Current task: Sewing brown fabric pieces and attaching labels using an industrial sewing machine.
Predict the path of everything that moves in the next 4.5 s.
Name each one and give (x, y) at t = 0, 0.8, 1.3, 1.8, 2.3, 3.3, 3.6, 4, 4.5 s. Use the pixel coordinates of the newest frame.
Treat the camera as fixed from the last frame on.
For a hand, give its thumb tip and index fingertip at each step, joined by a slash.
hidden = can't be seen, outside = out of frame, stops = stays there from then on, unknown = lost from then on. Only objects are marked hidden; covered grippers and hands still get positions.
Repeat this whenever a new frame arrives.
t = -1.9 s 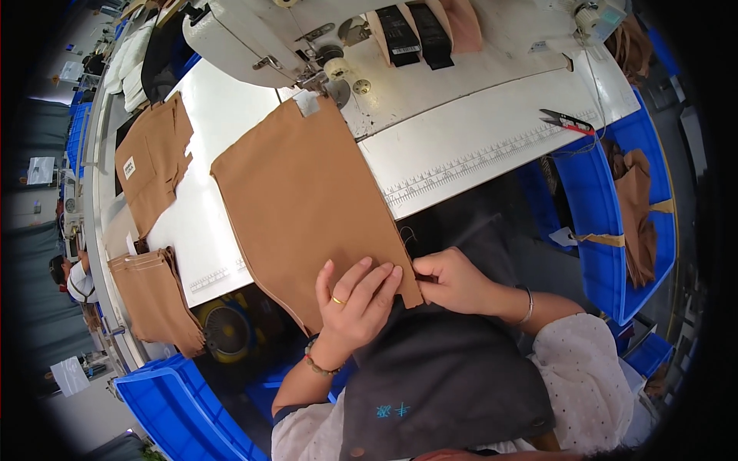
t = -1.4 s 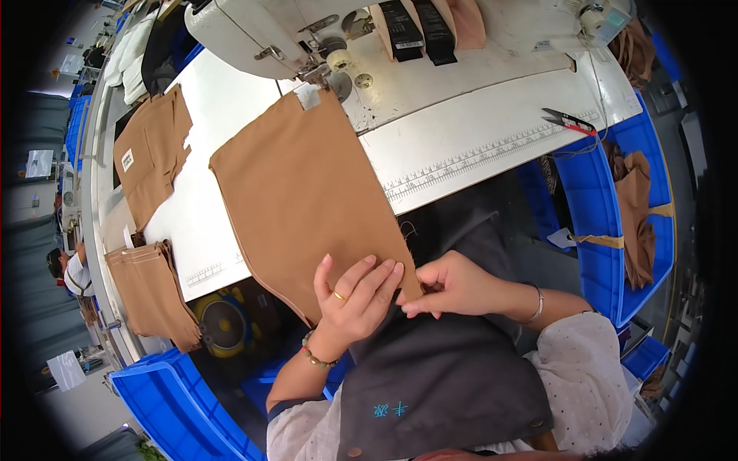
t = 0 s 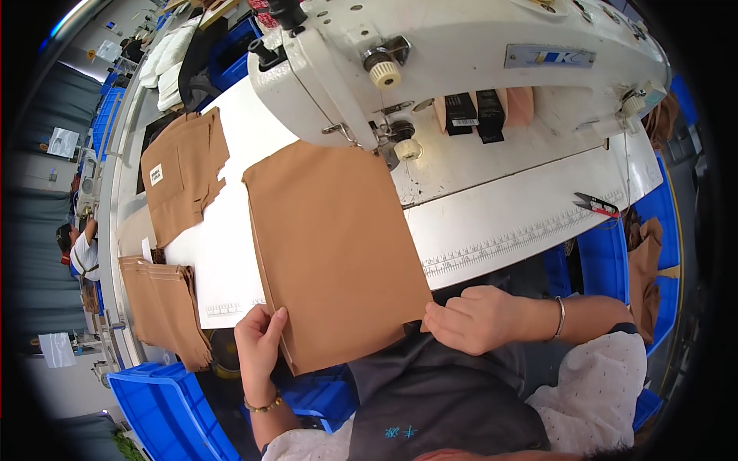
brown fabric pouch with labels: (334, 251) (325, 219) (313, 195) (304, 174) (306, 181) (287, 170) (280, 162) (271, 159) (284, 221)
left hand: (281, 309)/(279, 323) (267, 248)/(259, 266) (261, 216)/(252, 234) (363, 215)/(369, 195) (361, 222)/(381, 208) (355, 196)/(372, 178) (341, 178)/(354, 166) (328, 170)/(339, 156) (336, 214)/(314, 195)
right hand: (431, 325)/(441, 316) (421, 264)/(420, 257) (404, 221)/(412, 218) (402, 214)/(408, 212) (468, 137)/(476, 137) (407, 189)/(407, 186) (407, 182)/(417, 180) (410, 191)/(413, 186) (400, 260)/(375, 227)

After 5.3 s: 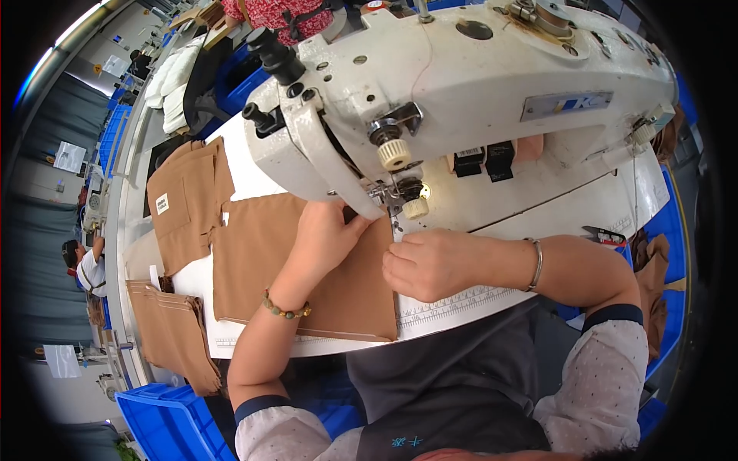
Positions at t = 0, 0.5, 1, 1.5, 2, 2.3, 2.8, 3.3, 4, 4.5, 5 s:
brown fabric pouch with labels: (302, 263) (309, 267) (314, 263) (308, 262) (313, 265) (312, 263) (316, 265) (308, 259) (284, 231) (278, 220) (282, 221)
left hand: (374, 211)/(365, 208) (374, 205)/(369, 189) (379, 197)/(364, 190) (380, 251)/(359, 222) (390, 321)/(390, 324) (397, 324)/(395, 326) (400, 329)/(404, 322) (393, 284)/(391, 246) (371, 229)/(360, 202) (379, 232)/(374, 208) (377, 240)/(386, 231)
right hand: (406, 277)/(410, 271) (412, 271)/(418, 266) (419, 262)/(424, 257) (423, 306)/(428, 299) (424, 322)/(421, 314) (430, 322)/(423, 314) (435, 321)/(427, 314) (431, 310)/(438, 303) (410, 250)/(407, 244) (412, 228)/(412, 225) (413, 226)/(413, 222)

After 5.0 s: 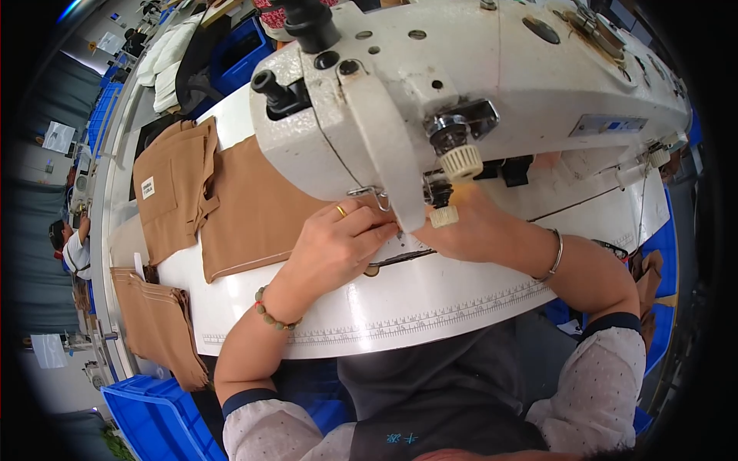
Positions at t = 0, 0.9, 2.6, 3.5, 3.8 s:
brown fabric pouch with labels: (277, 213) (275, 215) (269, 194) (345, 361) (360, 333)
left hand: (378, 239)/(390, 230) (376, 244)/(386, 231) (361, 209)/(366, 198) (268, 350)/(241, 355) (331, 313)/(295, 307)
right hand: (417, 225)/(418, 222) (429, 235)/(425, 232) (412, 211)/(425, 208) (430, 285)/(406, 269) (449, 333)/(425, 326)

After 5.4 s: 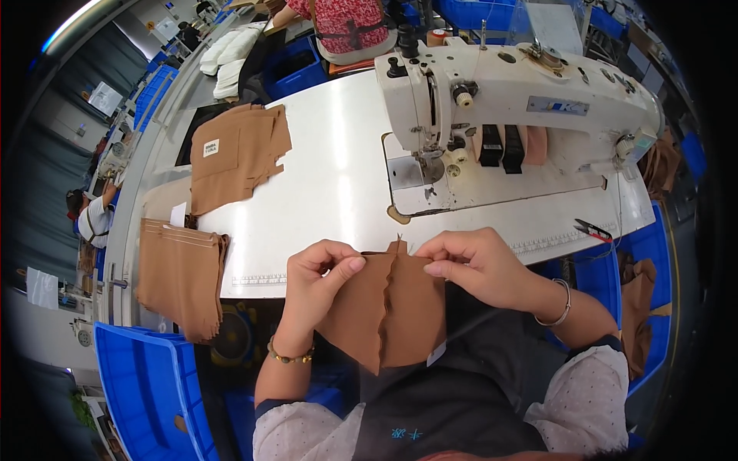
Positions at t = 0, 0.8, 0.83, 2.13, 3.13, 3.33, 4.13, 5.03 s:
brown fabric pouch with labels: (383, 305) (330, 219) (334, 217) (362, 200) (334, 171) (330, 165) (327, 181) (353, 190)
left hand: (359, 258)/(358, 258) (369, 186)/(367, 180) (384, 186)/(382, 181) (407, 175)/(403, 159) (390, 183)/(400, 175) (390, 175)/(390, 177) (297, 123)/(287, 124) (385, 227)/(380, 220)
right hand: (431, 270)/(421, 262) (397, 259)/(400, 250) (404, 255)/(409, 247) (432, 231)/(438, 225) (430, 213)/(428, 201) (428, 211)/(433, 205) (433, 214)/(425, 197) (432, 207)/(427, 193)

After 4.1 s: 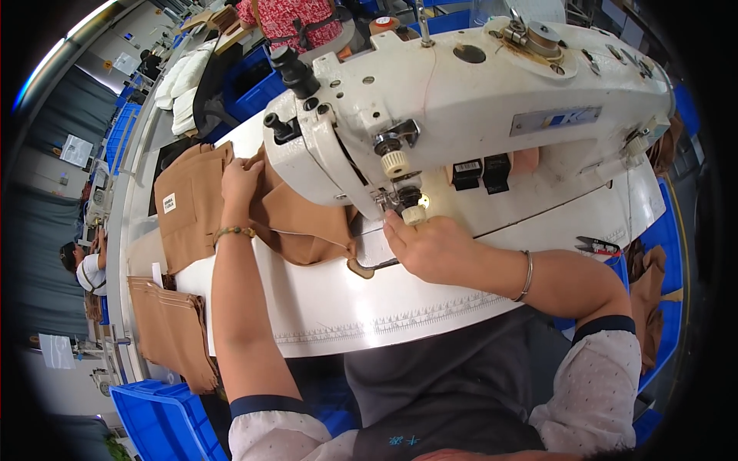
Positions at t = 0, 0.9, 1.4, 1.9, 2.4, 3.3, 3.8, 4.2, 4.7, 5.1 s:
brown fabric pouch with labels: (297, 210) (314, 235) (320, 278) (345, 315) (340, 306) (293, 306) (332, 265) (331, 258) (330, 257) (291, 258)
left hand: (253, 156)/(244, 156) (356, 270)/(350, 263) (308, 287)/(308, 289) (324, 312)/(321, 301) (322, 296)/(328, 294) (305, 243)/(306, 240) (377, 218)/(375, 207) (375, 207)/(369, 191) (374, 200)/(368, 184) (366, 227)/(366, 205)
right hand: (408, 247)/(397, 229) (406, 240)/(399, 224) (367, 302)/(380, 293) (397, 331)/(393, 312) (404, 313)/(408, 305) (371, 331)/(371, 322) (415, 286)/(420, 281) (415, 278)/(411, 262) (415, 268)/(411, 253) (413, 272)/(415, 259)

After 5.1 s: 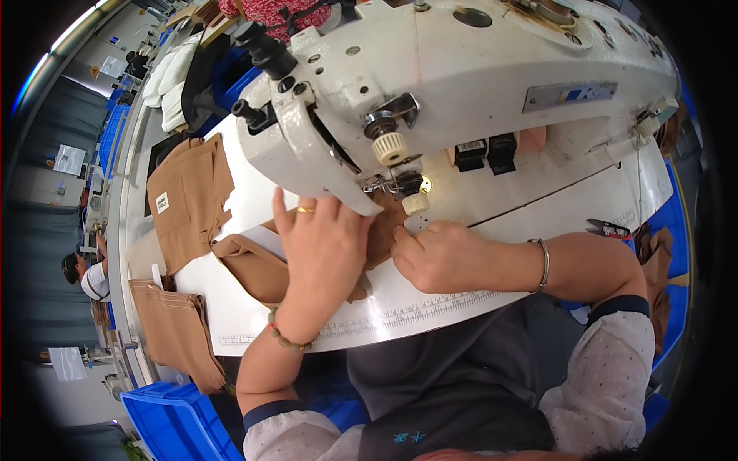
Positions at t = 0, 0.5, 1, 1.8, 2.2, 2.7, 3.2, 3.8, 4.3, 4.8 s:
brown fabric pouch with labels: (283, 256) (289, 244) (266, 228) (266, 232) (304, 285) (295, 300) (350, 288) (405, 316) (380, 279) (393, 270)
left hand: (360, 217)/(358, 194) (373, 237)/(383, 212) (358, 199)/(356, 193) (355, 195)/(350, 185) (193, 321)/(169, 305) (221, 302)/(213, 290) (250, 296)/(254, 278) (264, 310)/(290, 317) (269, 269)/(241, 263) (261, 268)/(246, 254)
right hand: (413, 261)/(414, 247) (413, 262)/(412, 247) (409, 232)/(398, 215) (413, 231)/(398, 214) (399, 267)/(388, 258) (389, 286)/(386, 284) (467, 237)/(459, 241) (495, 254)/(489, 244) (492, 283)/(492, 278) (360, 339)/(348, 319)

